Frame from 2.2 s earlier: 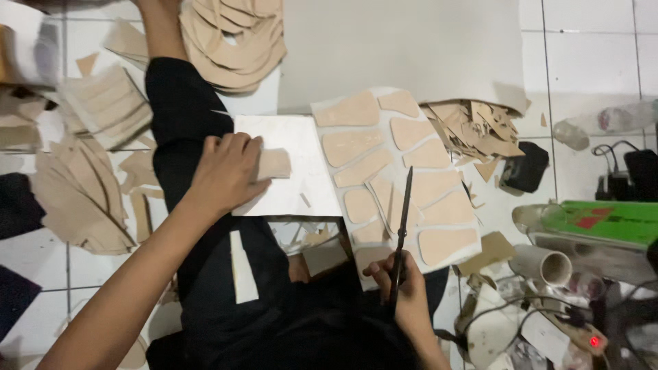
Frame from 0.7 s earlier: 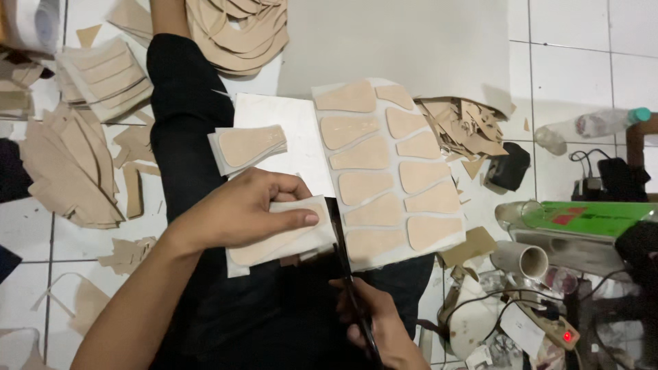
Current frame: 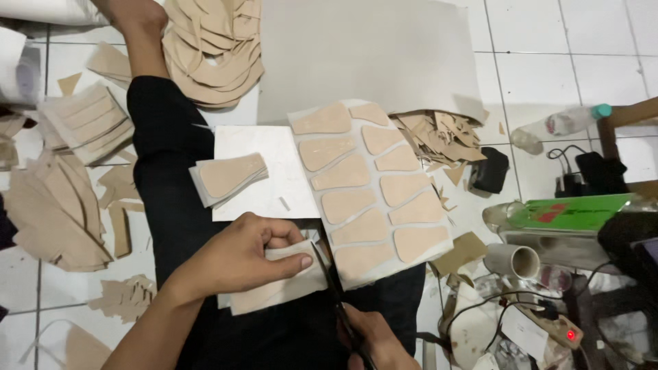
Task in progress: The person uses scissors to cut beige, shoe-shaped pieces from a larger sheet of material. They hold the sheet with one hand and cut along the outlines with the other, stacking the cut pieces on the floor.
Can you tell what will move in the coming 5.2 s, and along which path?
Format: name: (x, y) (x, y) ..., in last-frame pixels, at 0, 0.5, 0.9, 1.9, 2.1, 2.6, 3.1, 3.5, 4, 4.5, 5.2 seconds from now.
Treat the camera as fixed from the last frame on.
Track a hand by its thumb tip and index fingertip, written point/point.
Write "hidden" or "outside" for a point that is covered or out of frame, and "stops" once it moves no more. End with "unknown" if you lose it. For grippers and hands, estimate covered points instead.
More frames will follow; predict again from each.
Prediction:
black scissors: (337, 300) (340, 307) (357, 252) (387, 251) (387, 251) (405, 257) (429, 263) (436, 280) (391, 346) (385, 312) (386, 317)
large sheet of beige shapes: (368, 193) (368, 193) (368, 193) (368, 193) (368, 193) (368, 193) (368, 193) (370, 189) (354, 184) stops
beige cut piece: (280, 280) (276, 284) (288, 301) (227, 167) (223, 173) stops
white tapered scrap: (223, 300) (223, 300) (223, 300) (223, 300) (223, 300) (232, 283) (274, 246) (284, 259) stops
left hand: (310, 260)/(295, 264) (312, 270)/(293, 273) (297, 295)/(295, 276) (262, 187)/(254, 145) (284, 212)/(293, 197) (233, 275)/(235, 269) (315, 266)/(310, 237) (344, 228)/(335, 230) (331, 260)/(334, 249) (342, 265)/(341, 246) (340, 265)/(340, 248)
right hand: (345, 342)/(339, 339) (345, 346)/(331, 331) (317, 285)/(339, 283) (353, 270)/(369, 273) (353, 272)/(370, 275) (380, 272)/(394, 275) (405, 271)/(413, 282) (411, 285)/(419, 296) outside/(393, 365) (394, 336)/(373, 326) (389, 330)/(386, 356)

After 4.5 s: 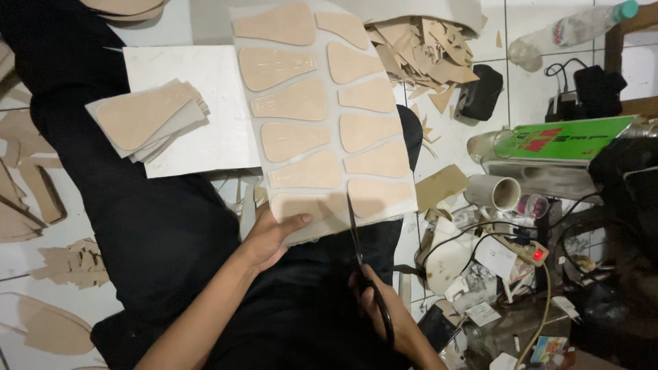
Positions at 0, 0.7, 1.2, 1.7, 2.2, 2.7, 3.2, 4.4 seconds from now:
black scissors: (360, 262) (361, 268) (359, 251) (351, 246) (342, 234) (337, 211) (334, 180) (323, 93)
large sheet of beige shapes: (326, 118) (328, 121) (326, 122) (322, 136) (315, 149) (317, 155) (314, 155) (292, 173)
left hand: (310, 217)/(310, 194) (309, 217)/(309, 197) (312, 207)/(313, 190) (306, 218)/(306, 194) (290, 239)/(295, 214) (289, 244)/(295, 218) (288, 244)/(294, 215) (289, 259)/(294, 228)
right hand: (369, 289)/(349, 275) (363, 284)/(361, 304) (366, 261)/(351, 293) (359, 264)/(341, 297) (349, 252)/(348, 281) (337, 214)/(311, 215) (335, 186)/(332, 227) (331, 89)/(319, 116)

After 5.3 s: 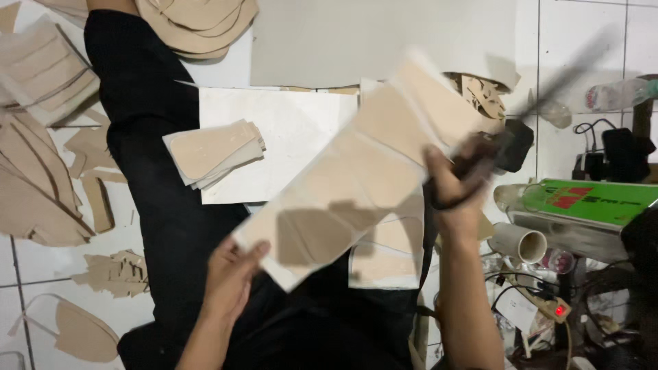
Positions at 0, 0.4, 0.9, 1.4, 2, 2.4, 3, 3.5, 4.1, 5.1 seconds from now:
black scissors: (509, 128) (434, 270) (357, 301) (336, 288) (324, 274) (325, 259) (322, 245) (360, 210) (355, 252) (345, 291)
large sheet of beige shapes: (360, 173) (344, 187) (350, 185) (351, 186) (351, 188) (350, 187) (341, 185) (354, 176) stops
beige cut piece: hidden hidden hidden hidden hidden hidden (276, 225) (283, 223) (267, 264) (267, 266)
left hand: (273, 245)/(266, 228) (288, 230)/(242, 199) (310, 235)/(302, 209) (312, 237)/(303, 212) (302, 231)/(294, 204) (298, 232)/(292, 205) (284, 238)/(282, 211) (293, 267)/(263, 218) (294, 241)/(287, 231) (305, 242)/(272, 255)
right hand: (430, 145)/(462, 157) (423, 250)/(416, 255) (367, 326)/(345, 327) (346, 302)/(323, 320) (332, 290)/(321, 322) (332, 281)/(327, 301) (325, 273)/(322, 277) (307, 250)/(326, 252) (352, 278)/(337, 270) (356, 328)/(348, 325)

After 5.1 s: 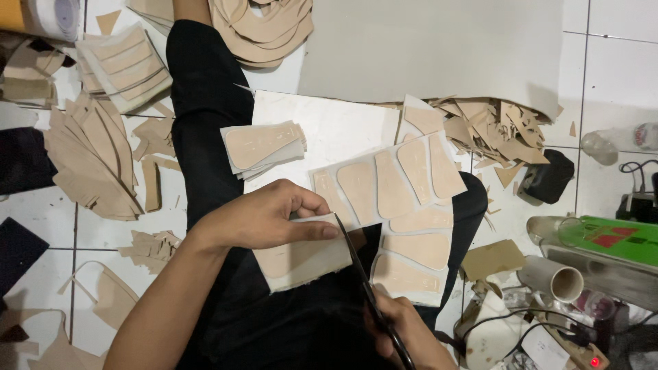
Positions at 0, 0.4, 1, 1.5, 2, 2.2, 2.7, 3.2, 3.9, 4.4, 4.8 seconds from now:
black scissors: (368, 291) (376, 253) (372, 239) (406, 264) (389, 299) (379, 280) (377, 263) (368, 252) (351, 255) (360, 282) (362, 282)
beige cut piece: (300, 253) (299, 270) (255, 168) (262, 148) stops
beige cut piece: hidden hidden hidden hidden hidden hidden hidden hidden (311, 217) (298, 260) (301, 260)
left hand: (340, 233)/(307, 242) (330, 242)/(318, 250) (266, 154)/(277, 135) (304, 191)/(301, 192) (353, 216)/(348, 196) (350, 220)/(345, 196) (346, 218)/(338, 190) (338, 212)/(326, 182) (316, 205)/(297, 175) (334, 249)/(321, 255) (335, 246)/(329, 253)
right hand: (377, 327)/(367, 326) (361, 289)/(362, 283) (369, 250)/(356, 261) (398, 282)/(389, 283) (397, 315)/(376, 326) (390, 303)/(371, 302) (387, 280)/(390, 296) (375, 262)/(376, 283) (360, 282)/(354, 288) (383, 318)/(350, 297) (385, 318)/(360, 303)

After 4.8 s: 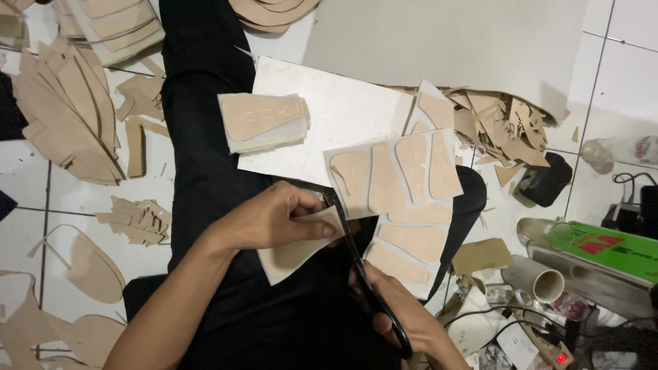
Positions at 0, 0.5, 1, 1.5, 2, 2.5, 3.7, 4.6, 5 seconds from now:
black scissors: (360, 272) (357, 284) (369, 285) (417, 273) (413, 279) (385, 298) (366, 254) (371, 224) (361, 256)
large sheet of beige shapes: (394, 174) (394, 174) (394, 174) (394, 174) (394, 174) (395, 175) (391, 181) (397, 174) (407, 170)
beige cut piece: (298, 245) (282, 238) (272, 119) (267, 118) stops
beige cut piece: hidden hidden hidden hidden hidden hidden hidden (337, 196) (302, 163)
left hand: (335, 233)/(327, 239) (311, 222)/(300, 229) (310, 158)/(300, 80) (347, 185)/(335, 161) (305, 220)/(308, 226) (364, 206)/(366, 190) (356, 202)/(353, 176) (353, 205)/(356, 192) (329, 179)/(317, 155)
right hand: (384, 313)/(353, 292) (361, 312)/(360, 313) (378, 310)/(365, 311) (424, 299)/(395, 296) (420, 304)/(392, 301) (393, 313)/(370, 305) (371, 269)/(349, 293) (375, 234)/(369, 258) (375, 298)/(341, 273)

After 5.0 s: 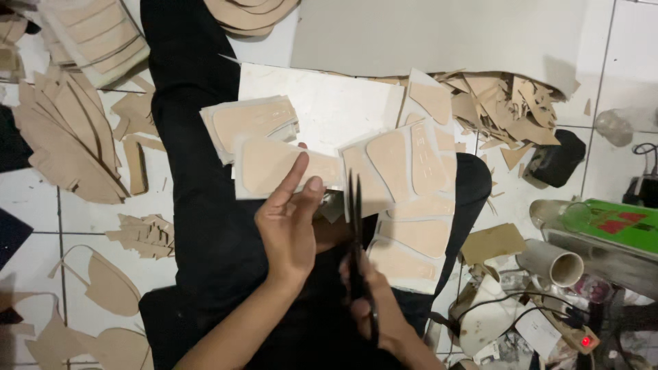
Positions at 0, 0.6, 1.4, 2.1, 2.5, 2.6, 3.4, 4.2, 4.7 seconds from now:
black scissors: (357, 257) (345, 243) (353, 235) (432, 265) (406, 284) (394, 282) (357, 255) (356, 239) (347, 231)
large sheet of beige shapes: (399, 168) (399, 168) (399, 168) (394, 164) (374, 143) (349, 138) (356, 174) (354, 183) (358, 185)
beige cut piece: (286, 170) (287, 181) (252, 122) (248, 118) stops
left hand: (315, 184)/(303, 159) (321, 194)/(308, 173) (284, 143)/(281, 129) (363, 202)/(340, 232) (337, 166)/(333, 157) (325, 167)/(312, 147) (338, 207)/(334, 167) (330, 192)/(321, 156) (327, 196)/(312, 149)
right hand: (370, 302)/(340, 275) (355, 283)/(319, 254) (352, 260)/(340, 276) (435, 289)/(405, 296) (408, 325)/(385, 312) (399, 321)/(380, 313) (365, 275)/(349, 282) (366, 256)/(362, 278) (342, 249)/(336, 273)

